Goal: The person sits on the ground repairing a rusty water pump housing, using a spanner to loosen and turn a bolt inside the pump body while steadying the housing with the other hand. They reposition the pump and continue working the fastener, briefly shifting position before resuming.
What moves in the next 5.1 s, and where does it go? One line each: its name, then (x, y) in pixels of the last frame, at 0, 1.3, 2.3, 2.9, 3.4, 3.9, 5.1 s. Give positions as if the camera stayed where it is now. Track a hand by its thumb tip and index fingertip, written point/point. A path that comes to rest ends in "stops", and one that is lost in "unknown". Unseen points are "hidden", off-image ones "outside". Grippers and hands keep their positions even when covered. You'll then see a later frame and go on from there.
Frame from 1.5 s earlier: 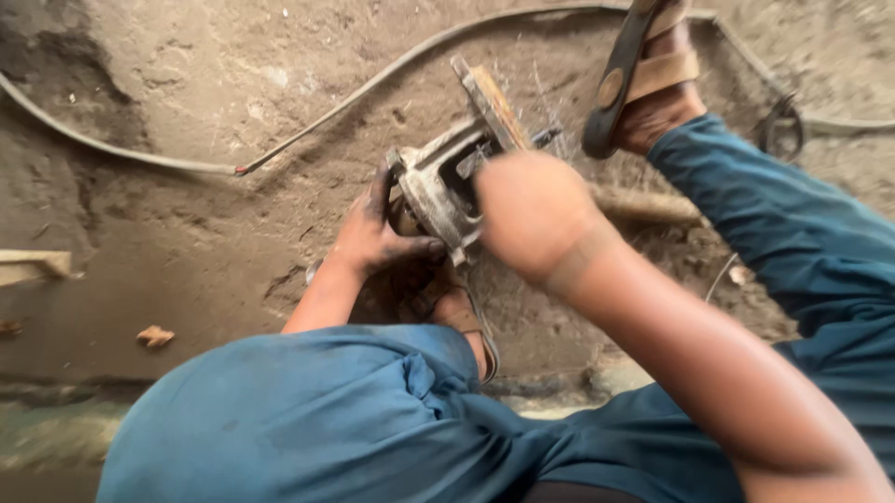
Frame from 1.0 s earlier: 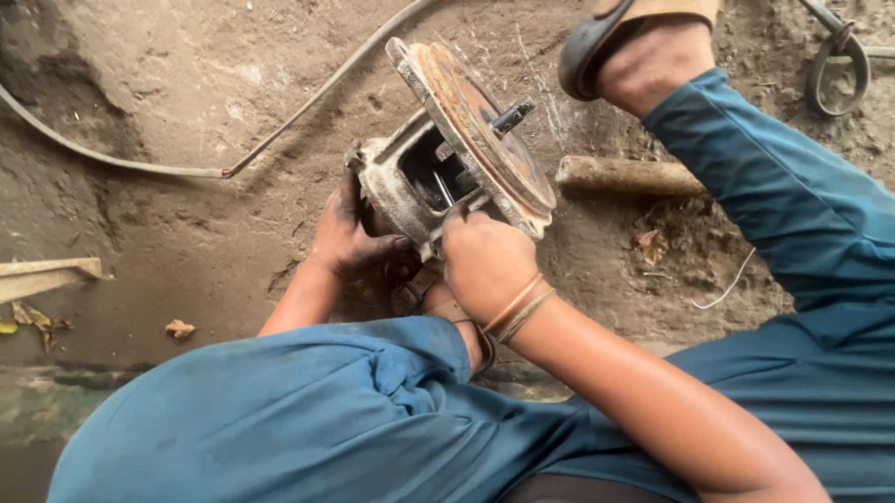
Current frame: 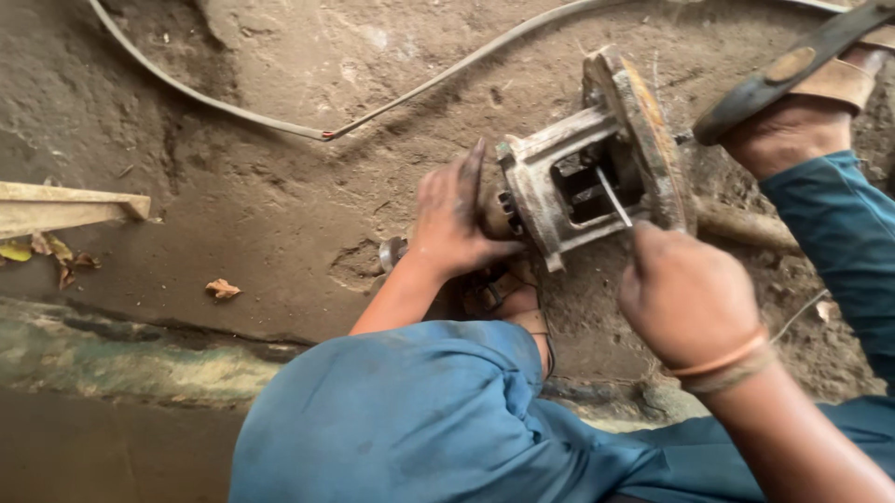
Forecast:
rusty metal water pump housing: (580, 170) (583, 176) (563, 178) (588, 168) (587, 170) (581, 160) (572, 166)
steel spanner: (617, 203) (592, 220) hidden (591, 198) (589, 217) (585, 192) hidden
left hand: (520, 257)/(476, 145) (511, 243)/(498, 117) (527, 221)/(512, 114) (522, 221)/(508, 115) (524, 228)/(510, 117) (522, 224)/(511, 118) (526, 222)/(514, 111)
right hand: (636, 255)/(645, 253) (601, 256)/(601, 230) (600, 179)/(618, 183) (605, 242)/(610, 226) (600, 260)/(602, 237) (592, 227)/(601, 229) (618, 209)/(623, 206)

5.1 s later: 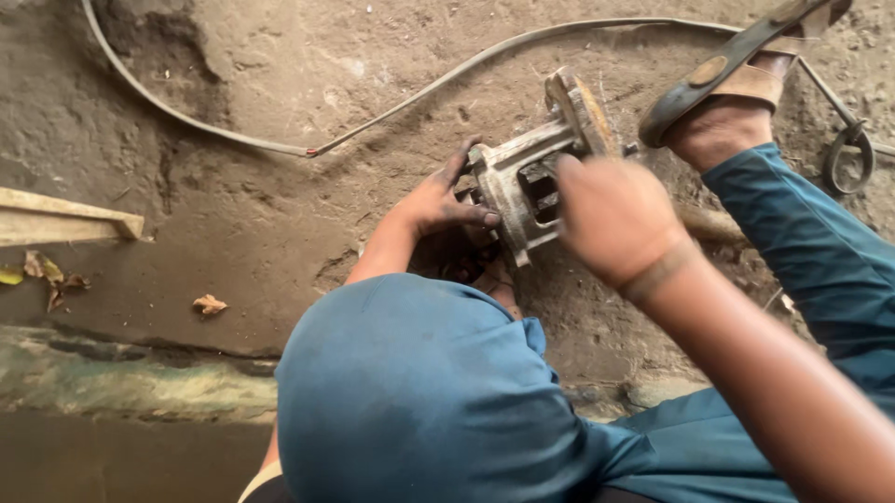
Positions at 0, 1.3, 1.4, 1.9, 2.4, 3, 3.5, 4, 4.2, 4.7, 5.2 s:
rusty metal water pump housing: (534, 170) (536, 165) (536, 163) (538, 165) (529, 182) (545, 174) (529, 181) (538, 180) (531, 174) (502, 158) (498, 183)
left hand: (496, 223)/(480, 126) (494, 217)/(477, 121) (494, 216)/(476, 121) (494, 215)/(477, 121) (502, 223)/(483, 123) (501, 225)/(481, 126) (502, 220)/(477, 128) (508, 214)/(476, 122) (506, 200)/(472, 125) (522, 188)/(491, 125) (469, 202)/(437, 141)
right hand: (573, 199)/(579, 197) (560, 218)/(564, 222) (566, 217)/(572, 218) (560, 238)/(564, 235) (544, 172)/(562, 168) (561, 224)/(571, 233) (561, 228)/(566, 225) (542, 204)/(544, 196) (537, 211)/(537, 198) (486, 221)/(483, 227) (499, 255)/(509, 253)

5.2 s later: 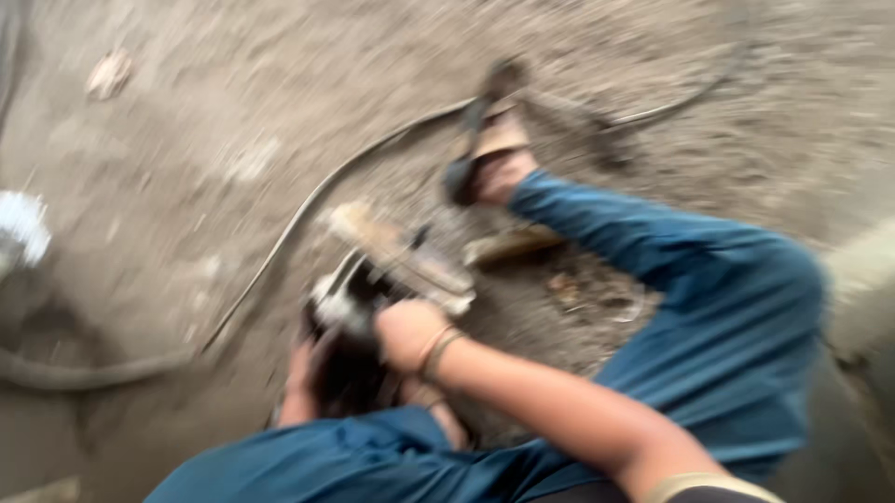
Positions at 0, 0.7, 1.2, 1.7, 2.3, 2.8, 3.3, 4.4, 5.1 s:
rusty metal water pump housing: (371, 291) (387, 280) (385, 279) (377, 280) (366, 277) (374, 275) stops
steel spanner: hidden (396, 305) (395, 303) (395, 290) (390, 288) (385, 286) (393, 291) (400, 299) (394, 298)
left hand: (350, 321)/(305, 285) (368, 329)/(313, 280) (371, 329)/(319, 280) (370, 323)/(316, 272) (373, 321)/(315, 268) (369, 320)/(315, 272) (371, 320)/(319, 274) (374, 319)/(319, 269) (382, 318)/(333, 270)
right hand: (389, 353)/(399, 346) (414, 327)/(419, 324) (415, 321)/(419, 321) (414, 307)/(418, 304) (395, 294)/(413, 289) (404, 299)/(416, 299) (418, 310)/(425, 309) (422, 318)/(414, 305) (393, 288)/(401, 273)

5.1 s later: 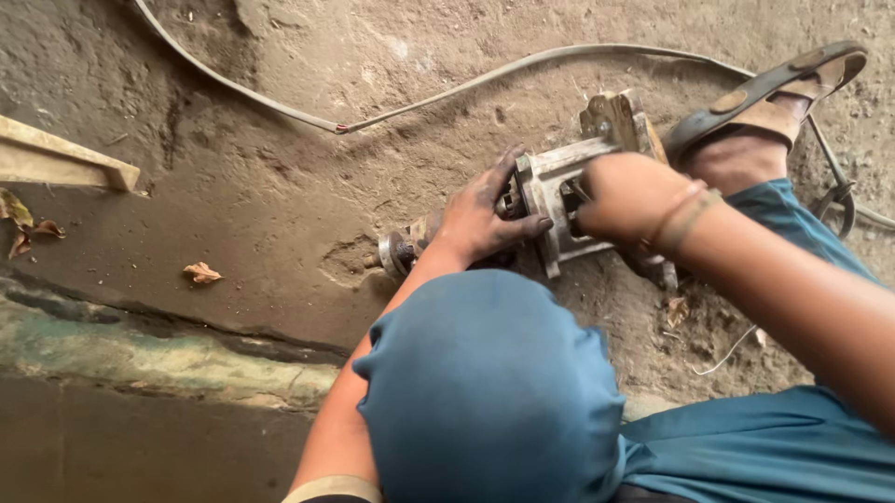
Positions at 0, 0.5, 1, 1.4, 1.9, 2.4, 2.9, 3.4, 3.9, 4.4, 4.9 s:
steel spanner: (587, 222) (594, 220) (593, 248) (596, 249) (590, 197) (596, 256) (595, 250) (587, 200) (595, 245) (595, 257) (602, 206)
left hand: (547, 229)/(520, 146) (539, 226)/(517, 146) (536, 226)/(508, 148) (534, 228)/(509, 144) (537, 229)/(513, 146) (534, 236)/(513, 142) (532, 233)/(510, 139) (529, 226)/(505, 140) (529, 234)/(507, 144) stops
right hand: (588, 210)/(594, 200) (572, 202)/(572, 185) (584, 217)/(582, 199) (578, 224)/(582, 206) (574, 183)/(571, 184) (581, 227)/(583, 206) (575, 230)/(578, 207) (568, 184)/(566, 181) (580, 222)/(579, 197) (575, 234)/(573, 209) (577, 193)/(569, 180)

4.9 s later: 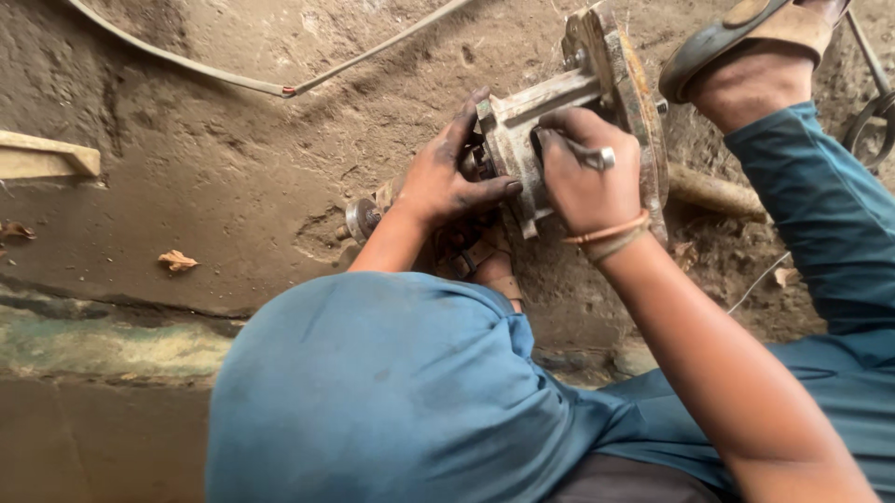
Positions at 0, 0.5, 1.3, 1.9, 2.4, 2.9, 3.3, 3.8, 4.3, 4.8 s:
rusty metal water pump housing: (562, 129) (560, 137) (560, 138) (592, 130) (570, 138) (549, 130) (552, 135) (564, 128) (565, 131) (550, 115)
steel spanner: (585, 151) (584, 194) (587, 203) (625, 209) (605, 210) (571, 196) (570, 199) (589, 150) (587, 182) (572, 115)
left hand: (513, 191)/(480, 88) (508, 192)/(478, 92) (500, 194)/(475, 89) (486, 133)/(484, 110) (517, 177)/(475, 86) (508, 187)/(465, 81) (509, 202)/(462, 79) (521, 209)/(481, 89) (523, 206)/(479, 85) (511, 191)/(462, 76)
right hand: (556, 139)/(546, 124) (558, 173)/(553, 151) (566, 166)/(563, 148) (593, 188)/(592, 169) (581, 184)/(582, 160) (556, 181)/(556, 149) (545, 179)/(552, 154) (552, 136)/(554, 120) (560, 156)/(557, 133) (544, 110)/(537, 97)

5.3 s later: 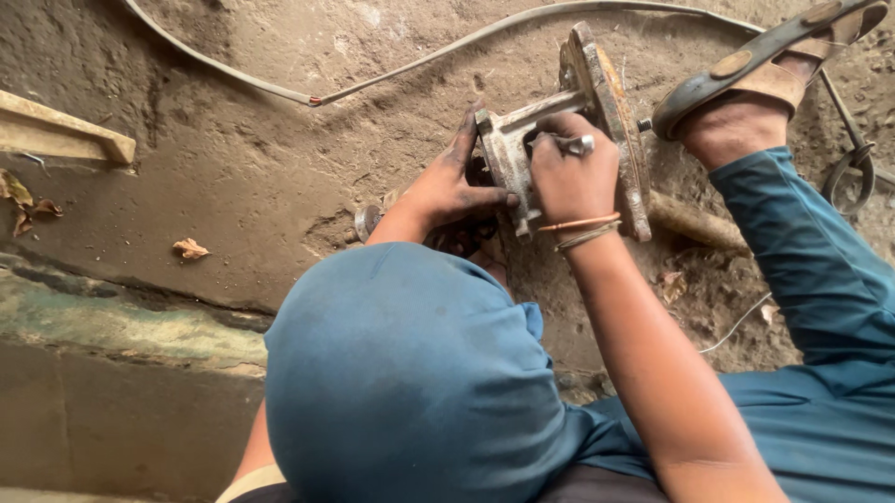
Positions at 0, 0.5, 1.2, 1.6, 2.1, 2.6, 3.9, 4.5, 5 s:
steel spanner: (569, 142) (574, 182) (573, 201) (572, 195) (581, 172) (585, 195) (573, 196) stops
right hand: (546, 136)/(536, 121) (561, 161)/(552, 143) (554, 191)/(546, 173) (549, 170)/(537, 159) (555, 158)/(543, 142) (561, 171)/(555, 155) (558, 176)/(543, 162) (555, 192)/(543, 176) (560, 181)/(546, 161)

